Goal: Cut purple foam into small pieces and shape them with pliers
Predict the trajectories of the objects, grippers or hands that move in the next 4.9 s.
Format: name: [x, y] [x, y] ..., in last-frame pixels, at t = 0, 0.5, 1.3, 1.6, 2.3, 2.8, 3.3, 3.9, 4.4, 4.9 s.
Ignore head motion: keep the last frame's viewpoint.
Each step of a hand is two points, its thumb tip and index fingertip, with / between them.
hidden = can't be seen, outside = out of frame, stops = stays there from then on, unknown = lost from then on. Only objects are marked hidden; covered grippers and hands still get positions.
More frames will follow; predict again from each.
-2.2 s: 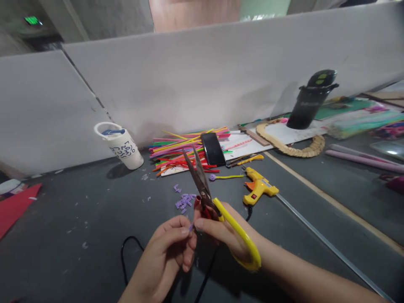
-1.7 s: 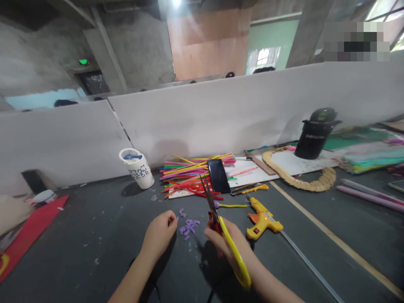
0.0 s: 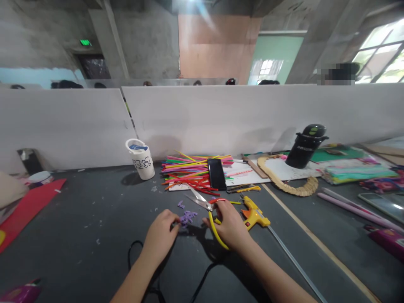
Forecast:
scissors with yellow and red handles: [210, 208] [212, 209] [205, 221] [206, 226] [200, 222] [203, 218] [203, 228] [192, 239] [188, 240] [188, 240]
small purple foam piece: hidden hidden [192, 238] [192, 236] hidden hidden [180, 220] [174, 221] [169, 219] [167, 219]
left hand: [177, 223]/[182, 224] [188, 224]/[189, 228] [191, 234]/[186, 234] [194, 235]/[189, 234] [197, 239]/[197, 239] [199, 233]/[197, 230] [180, 220]/[179, 222] [177, 224]/[176, 224] [173, 221]/[172, 223] [171, 221]/[170, 222]
right hand: [207, 217]/[212, 211] [206, 216]/[211, 215] [194, 232]/[196, 236] [193, 237]/[198, 237] [194, 238]/[198, 237] [198, 228]/[200, 230] [192, 246]/[196, 232] [181, 253]/[193, 244] [177, 255]/[191, 245] [177, 253]/[192, 245]

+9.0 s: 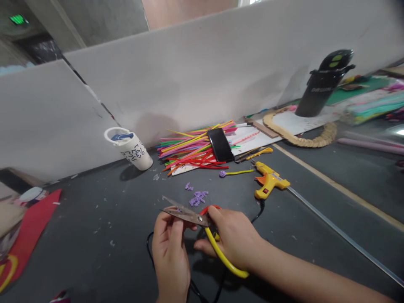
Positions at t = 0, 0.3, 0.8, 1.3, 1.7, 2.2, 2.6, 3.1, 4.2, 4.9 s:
scissors with yellow and red handles: [203, 221] [204, 222] [203, 223] [203, 224] [205, 220] [204, 222] [204, 223] [207, 217] [228, 208] [217, 215]
small purple foam piece: [179, 210] [180, 210] [181, 209] [181, 209] [181, 208] [182, 210] [181, 210] [183, 209] [217, 230] [185, 212]
left hand: [178, 216]/[181, 216] [180, 217]/[181, 213] [182, 216]/[183, 211] [181, 217]/[184, 214] [182, 214]/[183, 213] [182, 215]/[183, 213] [183, 216]/[184, 214] [183, 213]/[184, 212] [216, 225]/[220, 233] [190, 214]/[188, 212]
right hand: [193, 245]/[207, 223] [193, 248]/[207, 224] [192, 249]/[208, 227] [192, 245]/[210, 229] [194, 246]/[208, 222] [193, 247]/[208, 223] [193, 246]/[208, 224] [200, 239]/[212, 221] [215, 221]/[218, 225] [218, 236]/[211, 212]

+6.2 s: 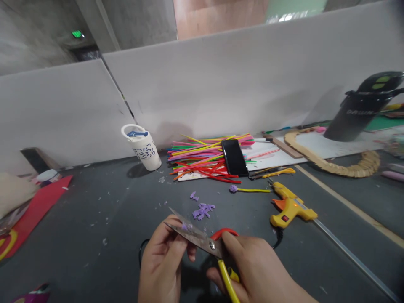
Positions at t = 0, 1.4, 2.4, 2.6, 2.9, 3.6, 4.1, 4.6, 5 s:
scissors with yellow and red handles: [215, 248] [221, 240] [215, 247] [215, 246] [215, 246] [214, 245] [214, 245] [214, 245] [223, 243]
small purple foam piece: [184, 226] [184, 226] [188, 226] [188, 226] [188, 226] [188, 225] [189, 227] [190, 231] [194, 234]
left hand: [189, 229]/[189, 233] [187, 227]/[188, 231] [189, 233]/[192, 234] [188, 232]/[192, 229] [188, 231]/[191, 224] [190, 232]/[191, 228] [192, 232]/[193, 232] [194, 231]/[194, 226] [197, 234]/[196, 239]
right hand: [210, 270]/[220, 259] [208, 263]/[226, 258] [203, 284]/[221, 260] [203, 283]/[221, 261] [202, 283]/[222, 263] [202, 280]/[222, 258] [201, 282]/[221, 258] [203, 271]/[221, 260] [210, 270]/[223, 260]

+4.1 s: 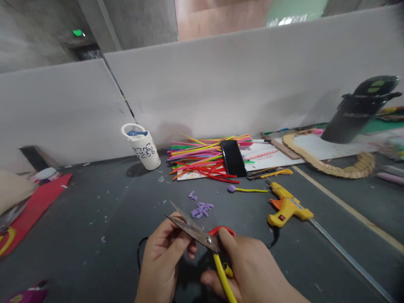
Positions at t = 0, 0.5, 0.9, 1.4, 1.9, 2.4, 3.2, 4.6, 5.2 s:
scissors with yellow and red handles: [212, 243] [212, 243] [220, 241] [214, 247] [213, 247] [216, 243] [231, 224] [232, 227] [232, 234]
small purple foam piece: [187, 225] [188, 228] [192, 231] [190, 232] [188, 232] [185, 236] [203, 235] [216, 249] [216, 254]
left hand: [190, 230]/[191, 230] [193, 228]/[192, 224] [195, 232]/[194, 236] [195, 238]/[195, 238] [193, 242]/[192, 239] [187, 236]/[190, 234] [201, 236]/[203, 248] [223, 251]/[216, 257] [225, 258]/[218, 255]
right hand: [199, 279]/[218, 256] [200, 268]/[219, 257] [207, 267]/[220, 257] [199, 295]/[219, 262] [201, 294]/[220, 259] [203, 270]/[223, 262] [218, 243]/[223, 242] [215, 242]/[221, 252] [219, 249]/[220, 250]

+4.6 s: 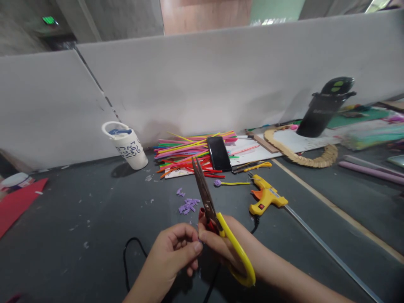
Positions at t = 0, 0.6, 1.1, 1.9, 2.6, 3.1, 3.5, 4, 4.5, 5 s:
scissors with yellow and red handles: [215, 219] [215, 225] [200, 232] [200, 233] [200, 233] [199, 233] [199, 232] [202, 228] [199, 231] [198, 231]
small purple foam piece: [199, 241] [200, 245] [170, 225] [172, 222] [172, 221] [170, 221] [171, 221] [174, 218] [170, 222] [171, 222]
left hand: [206, 242]/[200, 249] [207, 248]/[202, 246] [176, 225]/[170, 223] [177, 226]/[171, 224] [175, 225]/[171, 222] [174, 223]/[172, 222] [176, 224]/[174, 223] [175, 222]/[173, 221] [174, 224]/[170, 224] [174, 223]/[171, 224]
right hand: [199, 234]/[204, 243] [202, 240]/[204, 242] [188, 268]/[202, 238] [186, 262]/[204, 240] [185, 261]/[204, 242] [188, 253]/[206, 242] [185, 261]/[205, 240] [190, 255]/[206, 234] [186, 259]/[204, 237] [185, 256]/[203, 236]

